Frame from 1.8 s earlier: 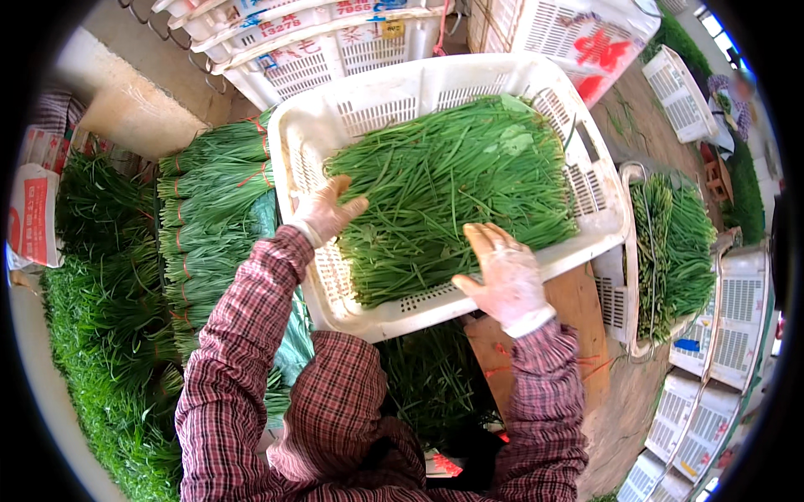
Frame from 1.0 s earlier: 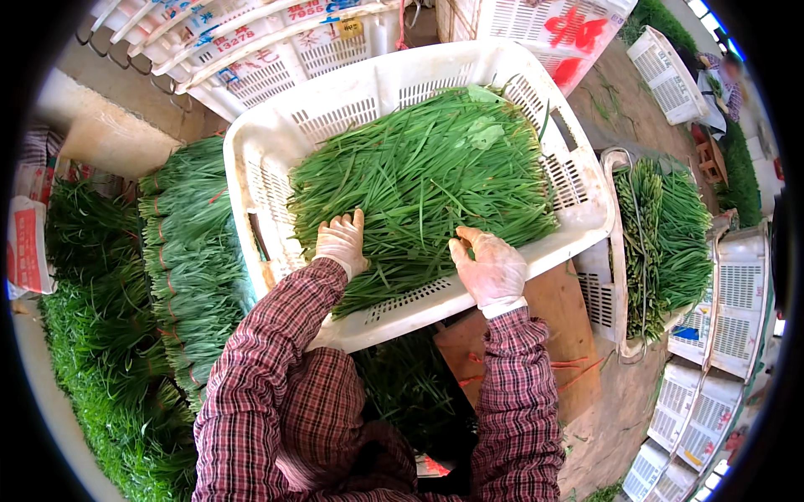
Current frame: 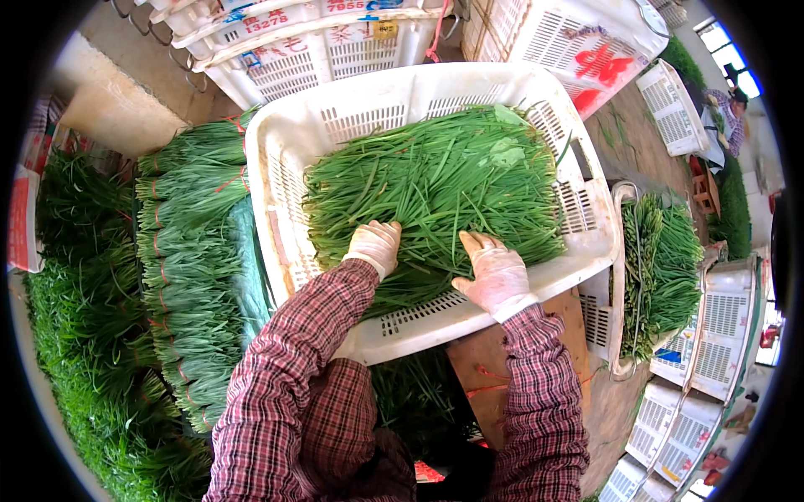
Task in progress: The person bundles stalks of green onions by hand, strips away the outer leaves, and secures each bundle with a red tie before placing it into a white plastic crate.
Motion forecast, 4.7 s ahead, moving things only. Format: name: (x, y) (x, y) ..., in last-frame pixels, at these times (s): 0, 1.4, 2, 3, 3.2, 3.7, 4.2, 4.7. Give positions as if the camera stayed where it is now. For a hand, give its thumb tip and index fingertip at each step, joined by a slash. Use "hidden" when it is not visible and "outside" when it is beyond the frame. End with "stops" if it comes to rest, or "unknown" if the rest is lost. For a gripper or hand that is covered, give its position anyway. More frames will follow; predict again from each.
bunch of green onion stalks: (430, 245) (446, 200) (412, 220) (402, 214) (421, 192) (485, 174) (706, 273) (606, 482)
left hand: (392, 259)/(385, 232) (349, 206)/(361, 221) (383, 219)/(390, 220) (379, 183)/(405, 192) (385, 169)/(413, 177) (408, 226)/(400, 219) (382, 202)/(385, 210) outside/(560, 362)
right hand: (460, 280)/(470, 232) (448, 215)/(460, 200) (440, 240)/(441, 217) (411, 248)/(422, 187) (428, 213)/(438, 182) (461, 178)/(478, 159) (688, 234)/(710, 206) (605, 471)/(644, 413)

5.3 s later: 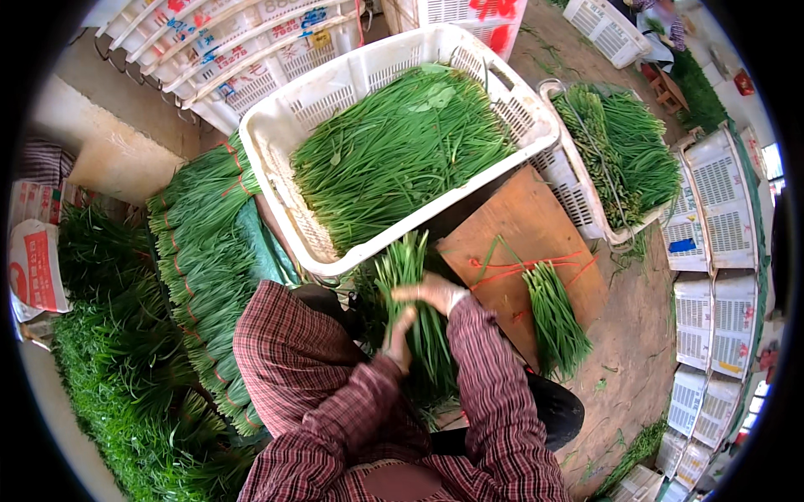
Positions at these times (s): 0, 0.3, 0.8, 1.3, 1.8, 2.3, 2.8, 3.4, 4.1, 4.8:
bunch of green onion stalks: (415, 301) (418, 304) (405, 296) (403, 298) (398, 292) (411, 302) (417, 330) (426, 361) (413, 373) (389, 372)
left hand: (410, 312)/(415, 303) (414, 304)/(425, 301) (390, 288)/(415, 283) (394, 283)/(408, 279) (396, 281)/(403, 270) (416, 293)/(414, 276) (409, 293)/(425, 282) (411, 312)/(434, 302) (387, 337)/(420, 291) (355, 341)/(384, 289)
right hand: (397, 296)/(392, 280) (403, 294)/(404, 272) (386, 280)/(393, 258) (388, 274)/(409, 256) (388, 266)/(393, 257) (397, 272)/(402, 259) (416, 352)/(435, 287) (448, 375)/(469, 328) (499, 348)/(489, 339) (468, 382)/(500, 340)

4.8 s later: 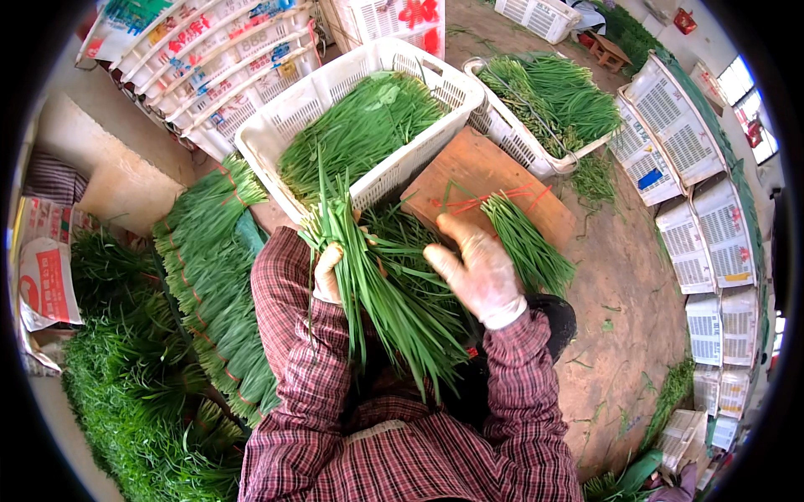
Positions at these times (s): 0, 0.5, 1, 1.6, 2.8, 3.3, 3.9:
bunch of green onion stalks: (371, 282) (379, 268) (379, 261) (397, 281) (382, 278) (384, 299) (378, 306)
left hand: (335, 248)/(355, 214) (378, 236)/(376, 218) (372, 226)/(377, 206) (400, 284)/(404, 298) (392, 331)/(392, 321) (379, 353)/(395, 337) (367, 362)/(384, 334)
right hand: (431, 257)/(450, 221) (386, 313)/(412, 261) (376, 318)/(373, 288) (412, 312)/(420, 308) (404, 256)/(394, 244) (456, 199)/(435, 210) (491, 241)/(480, 227)

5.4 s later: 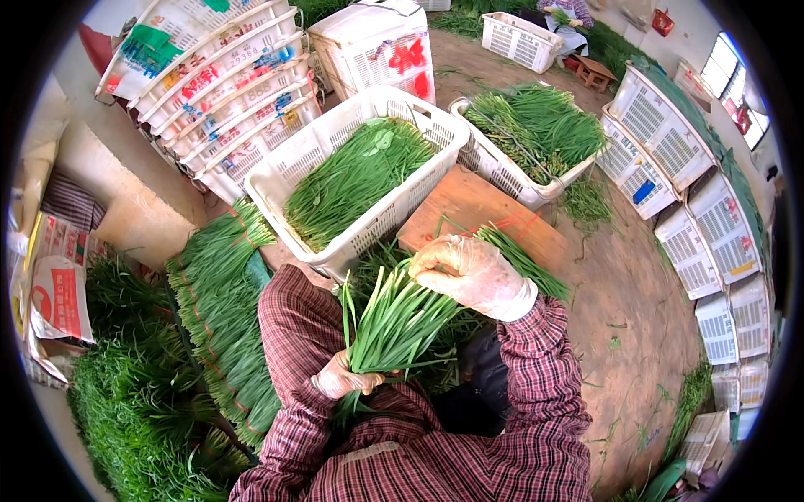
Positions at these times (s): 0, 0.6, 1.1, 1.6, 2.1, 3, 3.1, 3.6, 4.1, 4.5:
bunch of green onion stalks: (387, 333) (374, 327) (386, 331) (373, 316) (354, 308) (363, 305) (364, 305) (368, 303) (377, 313) (378, 308)
loose green onion leaf: hidden hidden hidden (459, 237) (468, 304) hidden hidden hidden hidden hidden
left hand: (378, 381)/(387, 363) (370, 378)/(376, 356) (369, 384)/(376, 361) (368, 377)/(380, 352) (359, 357)/(369, 326) (374, 357)/(383, 335) (373, 358)/(382, 336) (374, 360)/(382, 338) (385, 364)/(388, 344) (385, 362)/(386, 346)
right hand: (424, 279)/(423, 270) (504, 271)/(496, 270) (434, 272)/(420, 246) (501, 205)/(489, 204) (462, 258)/(454, 245) (417, 243)/(413, 231) (432, 234)/(428, 227) (462, 256)/(455, 245) (404, 260)/(408, 250) (554, 213)/(524, 231)

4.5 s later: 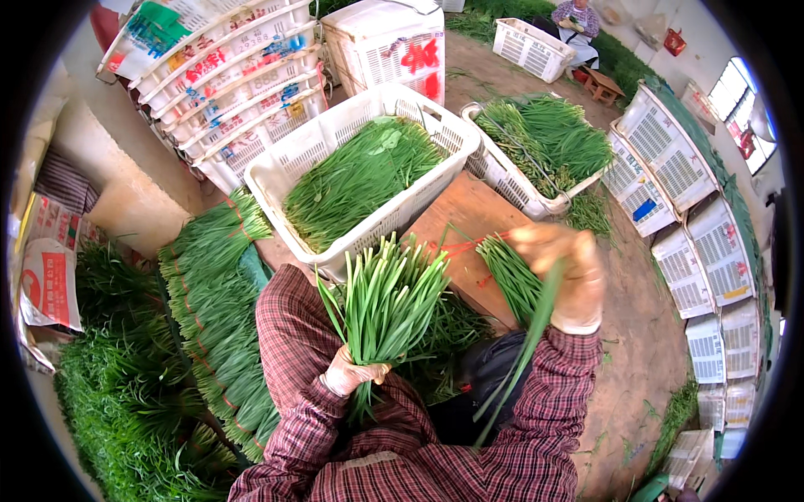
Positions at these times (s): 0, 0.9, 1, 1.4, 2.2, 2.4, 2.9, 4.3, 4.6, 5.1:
bunch of green onion stalks: (381, 316) (395, 338) (393, 335) (399, 307) (385, 308) (387, 309) (394, 315) (315, 391) (326, 397) (348, 413)
left hand: (385, 372)/(387, 355) (384, 376)/(387, 357) (383, 373)/(388, 357) (392, 357)/(389, 332) (391, 359)/(396, 343) (391, 368)/(398, 348) (397, 375)/(404, 349) (308, 440)/(308, 401) (314, 442)/(310, 411) (322, 453)/(313, 415)
right hand: (576, 238)/(544, 254) (443, 311)/(435, 290) (463, 284)/(458, 273) (478, 304)/(465, 273) (466, 306)/(464, 286) (422, 293)/(426, 272) (416, 291)/(417, 293) (375, 337)/(363, 319) (388, 311)/(370, 289) (389, 354)/(370, 340)

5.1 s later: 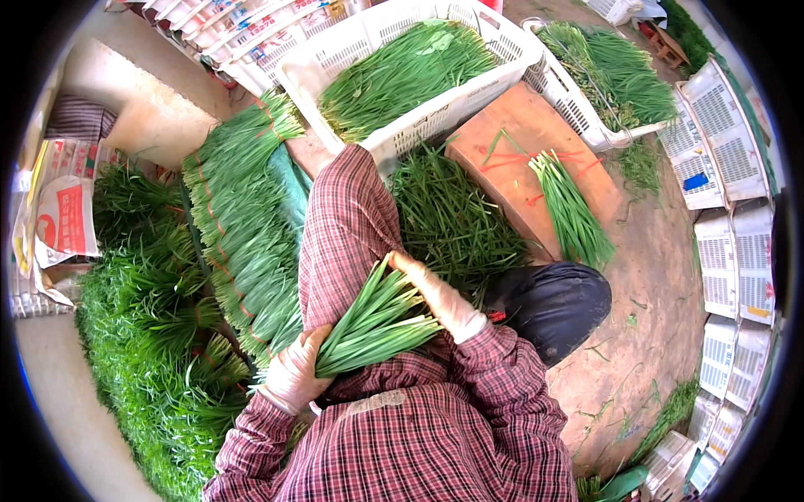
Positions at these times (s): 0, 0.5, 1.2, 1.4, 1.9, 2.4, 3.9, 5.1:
bunch of green onion stalks: (367, 329) (365, 329) (358, 298) (358, 274) (466, 242) (493, 220) (439, 253) (450, 275)
left hand: (333, 373)/(328, 328) (331, 372)/(322, 326) (348, 364)/(353, 329) (352, 342)/(363, 322) (419, 292)/(416, 243) (433, 318)/(431, 252) (445, 261)/(469, 233) (438, 290)/(479, 257)
right hand: (421, 265)/(401, 246) (431, 257)/(410, 243) (436, 330)/(441, 310) (433, 326)/(441, 302) (425, 274)/(425, 243) (464, 239)/(463, 221) (429, 288)/(421, 268) (544, 140)/(520, 146)

